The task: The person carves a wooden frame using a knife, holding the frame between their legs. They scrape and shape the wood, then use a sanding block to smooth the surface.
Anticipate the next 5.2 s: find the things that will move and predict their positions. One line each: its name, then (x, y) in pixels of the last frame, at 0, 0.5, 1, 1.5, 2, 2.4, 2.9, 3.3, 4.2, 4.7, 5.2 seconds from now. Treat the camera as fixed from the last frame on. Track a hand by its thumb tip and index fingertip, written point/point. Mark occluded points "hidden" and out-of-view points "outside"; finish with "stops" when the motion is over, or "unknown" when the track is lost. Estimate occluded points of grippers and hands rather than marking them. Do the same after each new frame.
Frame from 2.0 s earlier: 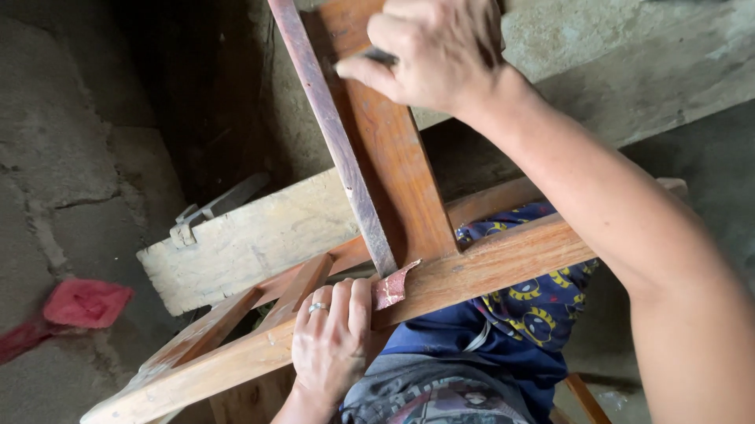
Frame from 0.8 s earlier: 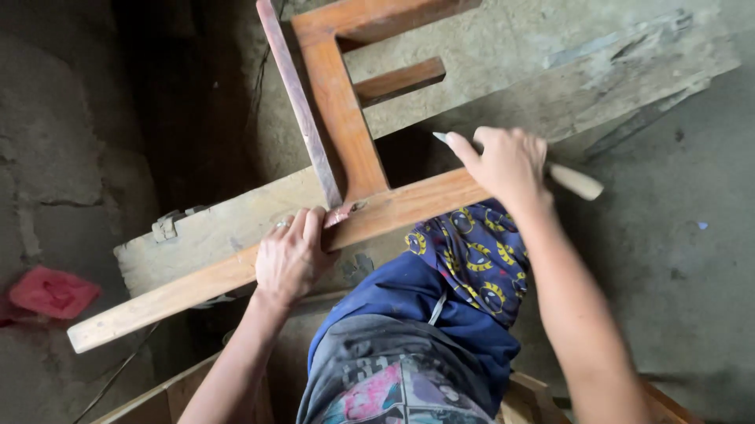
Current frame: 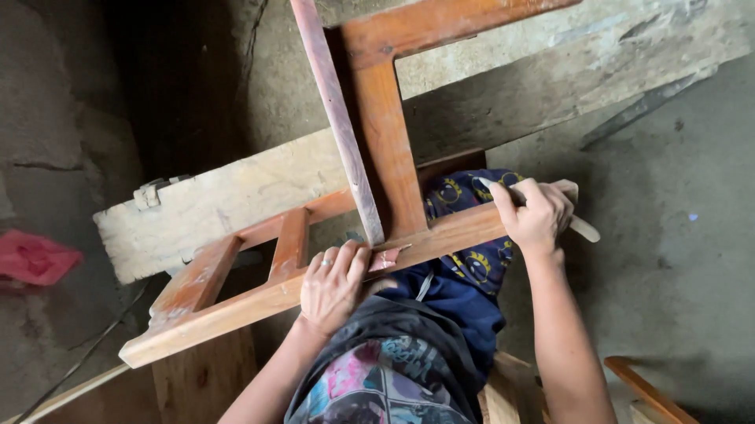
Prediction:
knife with pale wooden handle: (540, 208) (540, 201) (510, 71) (481, 62) (478, 55) (476, 70) (479, 73) (470, 80) (475, 81) (477, 68) (479, 87)
left hand: (377, 268)/(363, 249) outside (256, 5)/(263, 7) (281, 12)/(294, 30) outside/(318, 35) outside/(314, 27) outside/(292, 7) outside/(288, 2) (302, 10)/(302, 14) (301, 15)/(301, 10) (303, 5)/(306, 5)
right hand: (489, 185)/(512, 194) (492, 174)/(511, 190) (395, 90)/(453, 98) (358, 98)/(417, 99) (357, 85)/(418, 91) (355, 98)/(410, 101) (358, 97)/(414, 105) (357, 103)/(413, 109) (356, 102)/(411, 108) (355, 88)/(412, 94) (364, 105)/(415, 109)

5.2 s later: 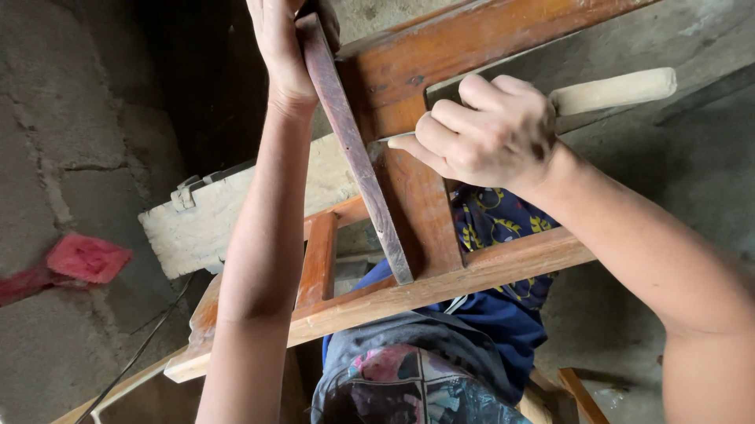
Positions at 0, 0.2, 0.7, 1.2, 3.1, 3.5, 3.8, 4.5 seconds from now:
small wooden chair frame: (425, 224) (425, 220) (427, 221) (426, 222) (423, 222) (417, 217) stops
knife with pale wooden handle: (531, 108) (531, 89) (532, 106) (533, 92) (543, 99) (526, 85) (517, 83) (517, 88)
left hand: (309, 4)/(312, 3) (313, 8)/(315, 5) outside (310, 13)/(310, 10) outside/(302, 15) outside/(308, 17) outside outside
right hand: (381, 133)/(445, 135) (375, 111)/(447, 121) (387, 128)/(455, 137) (384, 107)/(453, 117) (385, 114)/(458, 123) (383, 117)/(456, 119) (379, 119)/(450, 121) (381, 111)/(450, 115)

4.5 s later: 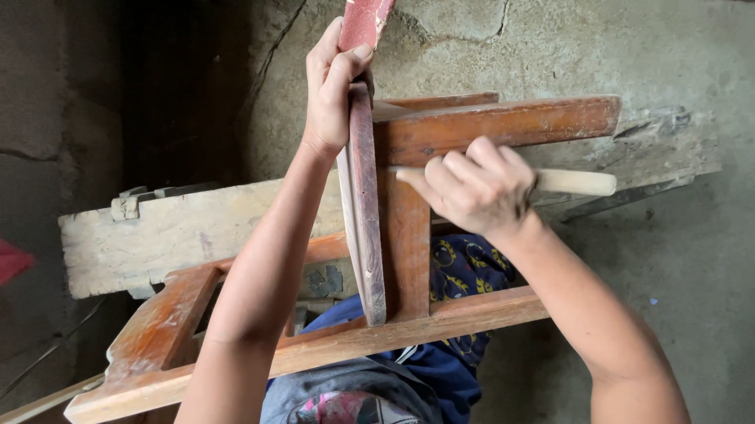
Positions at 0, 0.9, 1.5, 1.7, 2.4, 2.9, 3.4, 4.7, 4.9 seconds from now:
small wooden chair frame: (406, 266) (414, 271) (419, 267) (424, 272) stops
knife with pale wooden handle: (505, 177) (518, 183) (515, 184) (520, 182) (511, 187) (516, 193) (521, 183) (508, 218) (517, 197)
piece of red sandpaper: (365, 24) (366, 29) (362, 31) (363, 42) (365, 39) (360, 42) (360, 50) stops
left hand: (363, 50)/(349, 64) (365, 59)/(360, 67) (364, 57)/(377, 46) (367, 61)/(381, 51) (369, 61)/(377, 52) (367, 55)/(372, 59) (369, 57)/(365, 68) (371, 52)/(382, 46) (371, 51)/(367, 65)
right hand: (396, 170)/(450, 185) (401, 182)/(455, 190) (394, 192)/(445, 195) (402, 192)/(449, 199) (391, 191)/(444, 202) (390, 194)/(439, 203) (387, 178)/(439, 189) (393, 216)/(440, 228) (394, 192)/(444, 205)

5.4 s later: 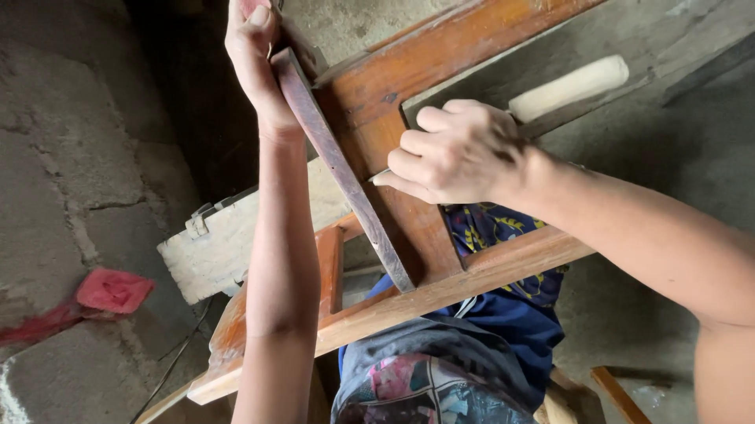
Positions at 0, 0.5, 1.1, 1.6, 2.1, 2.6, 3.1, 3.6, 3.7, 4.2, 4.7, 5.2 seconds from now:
small wooden chair frame: (420, 231) (423, 231) (420, 235) (414, 222) (406, 193) (431, 189) (406, 193) (417, 198) (419, 203) (416, 206) (407, 201) (420, 212)
knife with pale wooden handle: (500, 119) (506, 96) (502, 126) (505, 136) (503, 137) (516, 136) (536, 150) (611, 176) (611, 195) (601, 161) (477, 23) (485, 32)
piece of red sandpaper: (256, 6) (256, 6) (256, 7) outside outside (315, 177) (404, 236) (374, 248) (376, 251) (408, 282) (405, 278) (415, 287)
left hand: (264, 9)/(270, 15) (273, 10)/(269, 34) (266, 7)/(268, 34) outside outside (318, 177)/(319, 184) (385, 245)/(377, 236) (372, 272)/(366, 263) (374, 279)/(369, 267) (397, 288)/(390, 277) (422, 278)/(381, 275) (418, 286)/(391, 281)
right hand: (365, 173)/(427, 169) (360, 154)/(424, 149) (375, 179)/(437, 171) (382, 162)/(440, 160) (432, 100)/(468, 121) (473, 106)/(483, 110) (474, 110)/(486, 110) (537, 177)/(545, 176) (541, 188)/(550, 187) (546, 134)/(553, 150) (369, 89)/(443, 74) (373, 100)/(442, 92)

